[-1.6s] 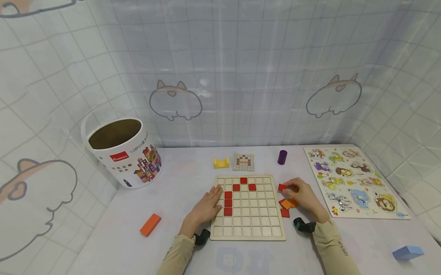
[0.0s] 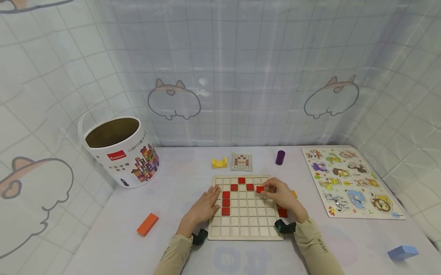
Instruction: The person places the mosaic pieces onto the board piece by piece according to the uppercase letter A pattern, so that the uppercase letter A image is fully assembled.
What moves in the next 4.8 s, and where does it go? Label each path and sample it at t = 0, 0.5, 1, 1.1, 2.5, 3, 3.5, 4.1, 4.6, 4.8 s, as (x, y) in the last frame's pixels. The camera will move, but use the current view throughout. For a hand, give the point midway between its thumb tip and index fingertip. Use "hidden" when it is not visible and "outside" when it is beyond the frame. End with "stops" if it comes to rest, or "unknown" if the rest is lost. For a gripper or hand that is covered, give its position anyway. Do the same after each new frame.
orange square mosaic tile: (283, 204) (283, 204) (283, 204) (283, 204) (281, 201) (277, 190) (268, 185) (259, 183) (243, 191) (239, 194)
right hand: (256, 192) (255, 196) (260, 189) (263, 188) (278, 204) (274, 193) (265, 188) (255, 186) (240, 194) (236, 197)

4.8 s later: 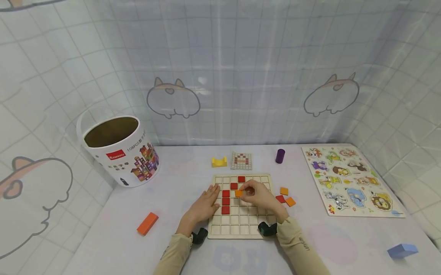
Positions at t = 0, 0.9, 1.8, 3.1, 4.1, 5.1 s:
orange square mosaic tile: (238, 193) (234, 200) stops
right hand: (236, 196) (230, 203) (230, 204) (249, 189) (283, 189) (280, 192)

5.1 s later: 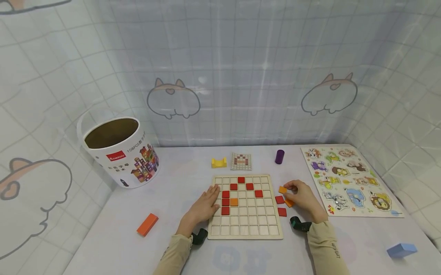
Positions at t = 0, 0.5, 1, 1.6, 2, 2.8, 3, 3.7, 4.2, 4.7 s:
orange square mosaic tile: (283, 189) (282, 189) (283, 188) (280, 185) (274, 184) (269, 185) (266, 184) (247, 194) (242, 199) (243, 202)
right hand: (280, 192) (280, 192) (281, 191) (277, 188) (272, 187) (266, 188) (263, 187) (244, 196) (239, 203) (239, 204)

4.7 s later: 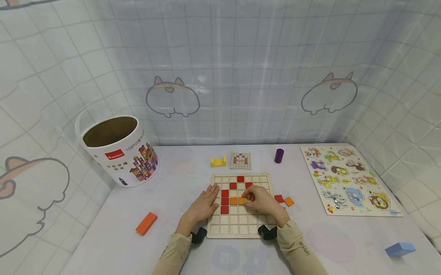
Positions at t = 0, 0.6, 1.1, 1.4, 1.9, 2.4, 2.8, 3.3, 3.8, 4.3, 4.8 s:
orange square mosaic tile: (289, 202) (289, 202) (289, 202) (289, 202) (289, 202) (289, 202) (288, 198) (288, 194) (289, 189) (279, 183) (266, 181)
right hand: (239, 203) (240, 197) (267, 181) (279, 181) (282, 186) (284, 200) (284, 200) (285, 195) (285, 191) (275, 185) (261, 184)

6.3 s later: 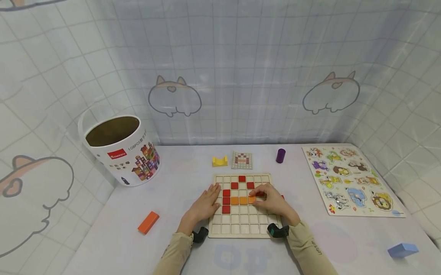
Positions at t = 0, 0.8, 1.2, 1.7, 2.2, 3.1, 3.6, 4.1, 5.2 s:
red square mosaic tile: (283, 197) (283, 197) (283, 197) (283, 197) (283, 197) (280, 199) (280, 196) (279, 193) (260, 195)
right hand: (246, 202) (245, 202) (251, 194) (273, 186) (278, 192) (276, 201) (276, 200) (275, 197) (256, 199)

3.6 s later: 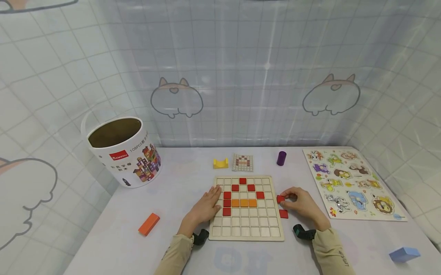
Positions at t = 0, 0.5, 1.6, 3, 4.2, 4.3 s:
red square mosaic tile: (280, 199) (279, 195) (261, 197) (261, 203) stops
right hand: (277, 202) (275, 199) (256, 201) (259, 203) (279, 212) (280, 214)

